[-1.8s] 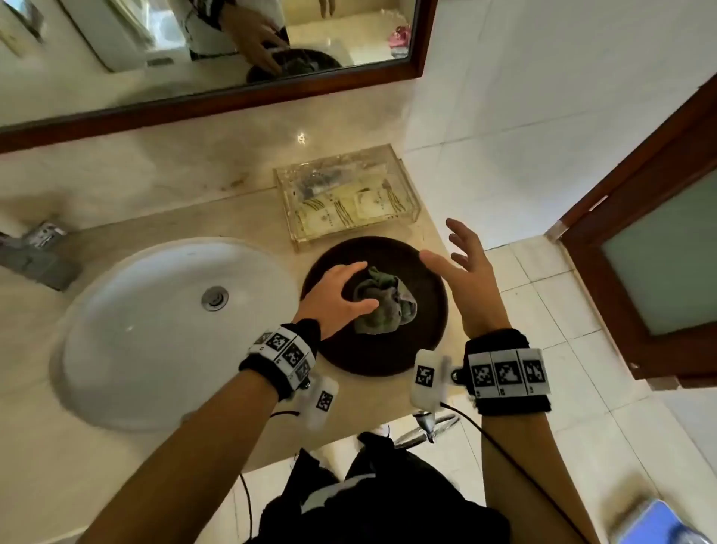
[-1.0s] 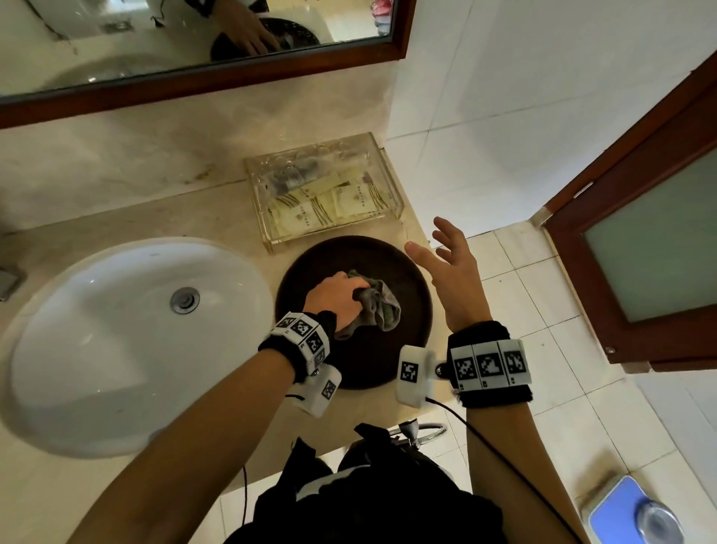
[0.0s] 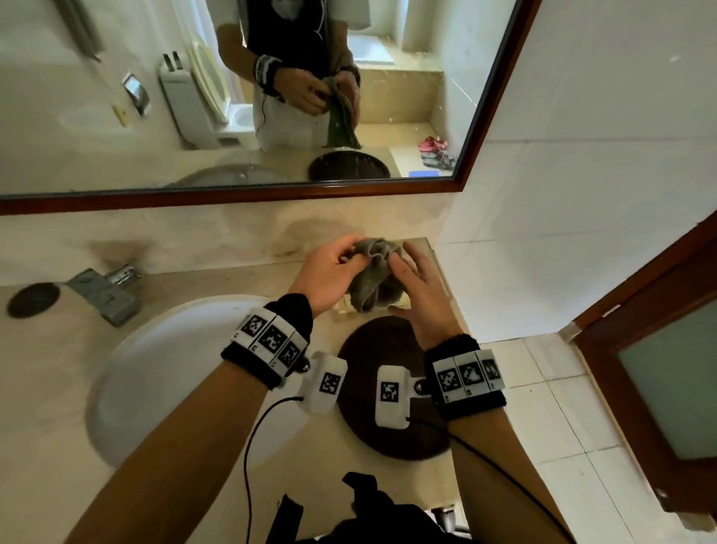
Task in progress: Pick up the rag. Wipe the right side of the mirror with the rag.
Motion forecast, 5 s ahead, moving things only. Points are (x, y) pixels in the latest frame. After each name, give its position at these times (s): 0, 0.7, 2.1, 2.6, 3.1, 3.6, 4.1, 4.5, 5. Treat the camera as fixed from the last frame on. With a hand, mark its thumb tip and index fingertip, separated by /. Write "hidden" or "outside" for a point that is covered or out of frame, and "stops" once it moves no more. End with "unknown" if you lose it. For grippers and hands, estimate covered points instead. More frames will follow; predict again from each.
grey-green rag: (375, 275) (301, 216) outside outside outside outside outside outside outside
left hand: (368, 253)/(380, 247) (307, 194)/(312, 168) outside outside outside outside outside outside outside
right hand: (389, 257)/(400, 241) (322, 203)/(322, 191) outside outside outside outside outside outside outside

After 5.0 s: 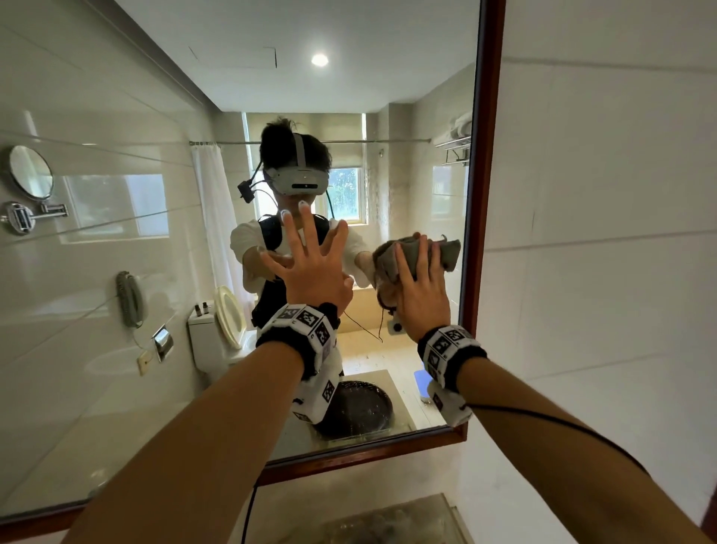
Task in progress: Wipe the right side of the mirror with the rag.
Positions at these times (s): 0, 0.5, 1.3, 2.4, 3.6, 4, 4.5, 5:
grey-green rag: (418, 255) (392, 109) (402, 315) (428, 287) (386, 270) (373, 337) (389, 302) (406, 393)
left hand: (349, 276)/(340, 222) (345, 274)/(340, 220) (352, 279)/(339, 220) (352, 280)/(338, 221) (334, 309)/(324, 255) (337, 335)/(324, 279) (332, 340)/(324, 290) (335, 343)/(327, 290)
right hand: (397, 290)/(399, 245) (400, 127)/(396, 98) (407, 340)/(397, 321) (431, 313)/(427, 297) (387, 283)/(384, 267) (377, 356)/(371, 339) (387, 308)/(388, 300) (412, 402)/(405, 396)

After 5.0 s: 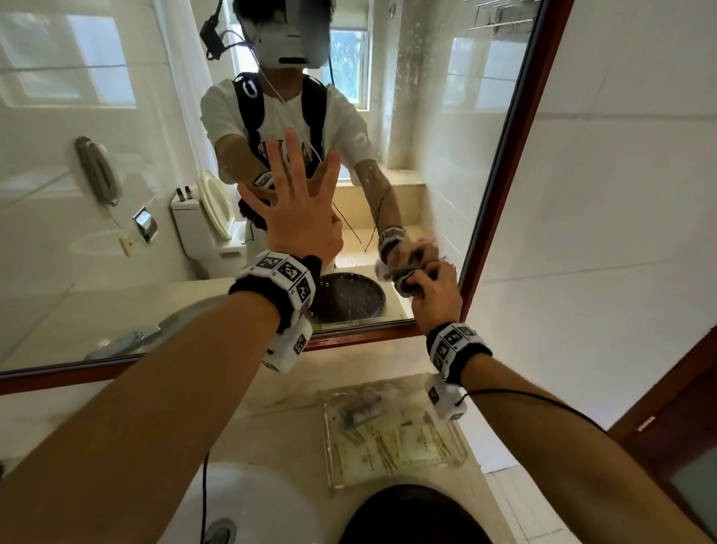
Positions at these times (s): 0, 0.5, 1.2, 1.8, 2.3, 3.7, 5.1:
grey-green rag: (411, 282) (463, 153) (430, 309) (370, 315) (398, 306) (411, 271) (396, 255)
left hand: (339, 220)/(332, 150) (335, 218)/(330, 148) (335, 216)/(329, 148) (298, 250)/(293, 192) (292, 257)/(292, 198) (262, 267)/(268, 204) (201, 280)/(198, 218)
right hand: (416, 290)/(409, 284) (468, 157)/(459, 147) (436, 318)/(432, 311) (374, 323)/(369, 318) (404, 315)/(397, 296) (418, 270)/(420, 259) (406, 247)/(409, 236)

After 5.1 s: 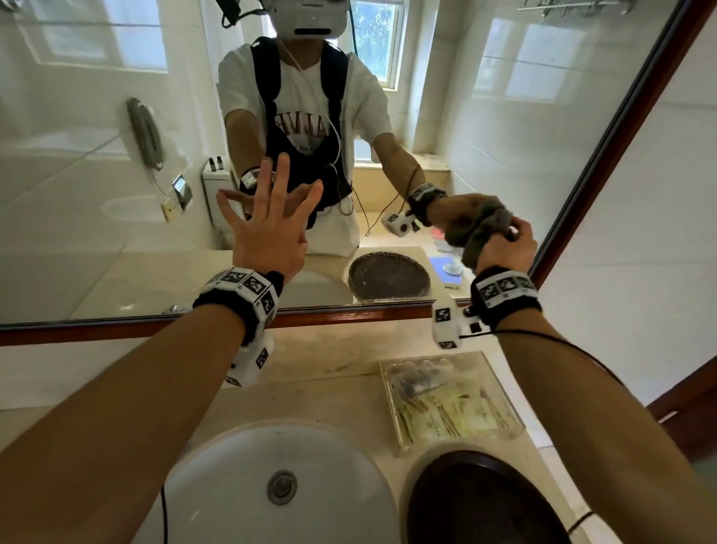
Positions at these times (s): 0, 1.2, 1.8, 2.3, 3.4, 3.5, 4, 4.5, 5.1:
grey-green rag: (486, 233) (401, 286) (452, 294) (379, 295) (434, 289) (430, 285) (315, 292) (264, 291) (383, 273)
left hand: (304, 244)/(315, 182) (305, 243)/(317, 181) (307, 241)/(316, 181) (267, 252)/(269, 194) (242, 259)/(251, 204) (243, 260)/(251, 204) (231, 257)/(222, 196) (201, 262)/(184, 203) (236, 261)/(226, 209)
right hand: (500, 225)/(501, 215) (412, 292)/(406, 279) (461, 288)/(468, 286) (385, 300)/(382, 294) (448, 291)/(449, 277) (447, 289)/(447, 273) (329, 297)/(324, 287) (280, 298)/(271, 284) (391, 274)/(398, 264)

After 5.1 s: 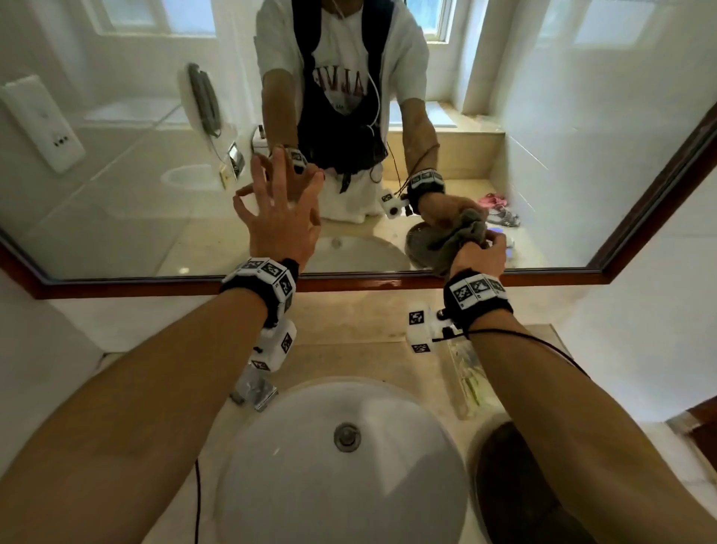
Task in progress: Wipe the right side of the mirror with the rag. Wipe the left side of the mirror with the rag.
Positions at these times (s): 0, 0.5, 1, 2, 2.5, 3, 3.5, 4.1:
grey-green rag: (460, 239) (396, 264) (308, 264) (356, 249) (221, 265) (284, 260) (293, 254) (167, 239)
left hand: (319, 224)/(313, 172) (293, 224)/(270, 161) (228, 242)/(214, 183) (211, 241)/(200, 189) (180, 251)/(160, 187) (204, 257)/(178, 192) (202, 255)/(178, 194) (158, 262)/(156, 223)
right hand: (471, 241)/(476, 230) (410, 267)/(408, 260) (315, 274)/(312, 268) (373, 250)/(371, 241) (233, 266)/(227, 259) (294, 252)/(293, 247) (307, 251)/(307, 241) (179, 238)/(187, 224)

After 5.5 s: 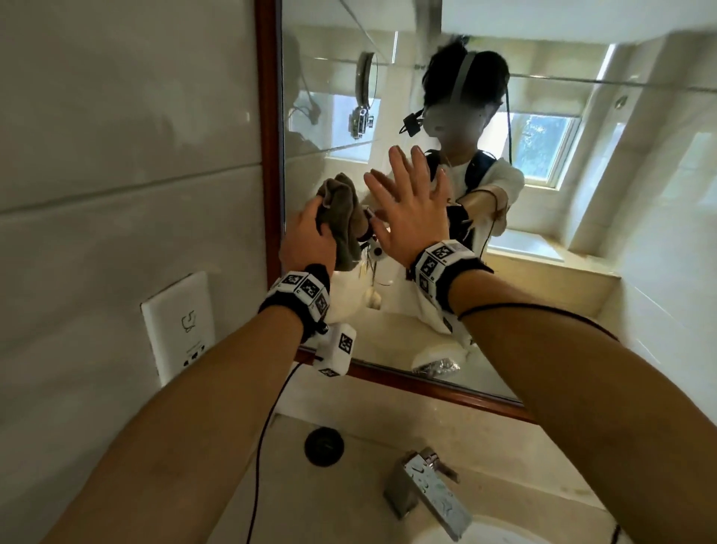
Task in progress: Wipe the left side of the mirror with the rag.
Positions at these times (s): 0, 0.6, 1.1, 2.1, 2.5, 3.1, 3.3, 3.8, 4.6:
grey-green rag: (338, 219) (327, 175) (329, 186) (347, 122) (325, 207) (305, 289) (307, 311) (311, 329) (333, 335)
left hand: (320, 222)/(320, 196) (319, 178)/(313, 159) (317, 191)/(324, 188) (332, 130)/(342, 126) (314, 220)/(319, 221) (296, 303)/(300, 304) (298, 324)/(301, 325) (298, 338)/(303, 339) (326, 345)/(328, 345)
right hand: (371, 214)/(372, 176) (374, 222)/(375, 178) (377, 223)/(378, 181) (378, 222)/(379, 180) (369, 227)/(372, 185) (348, 273)/(348, 235) (347, 272)/(348, 234) (347, 272)/(346, 236) (382, 289)/(371, 257)

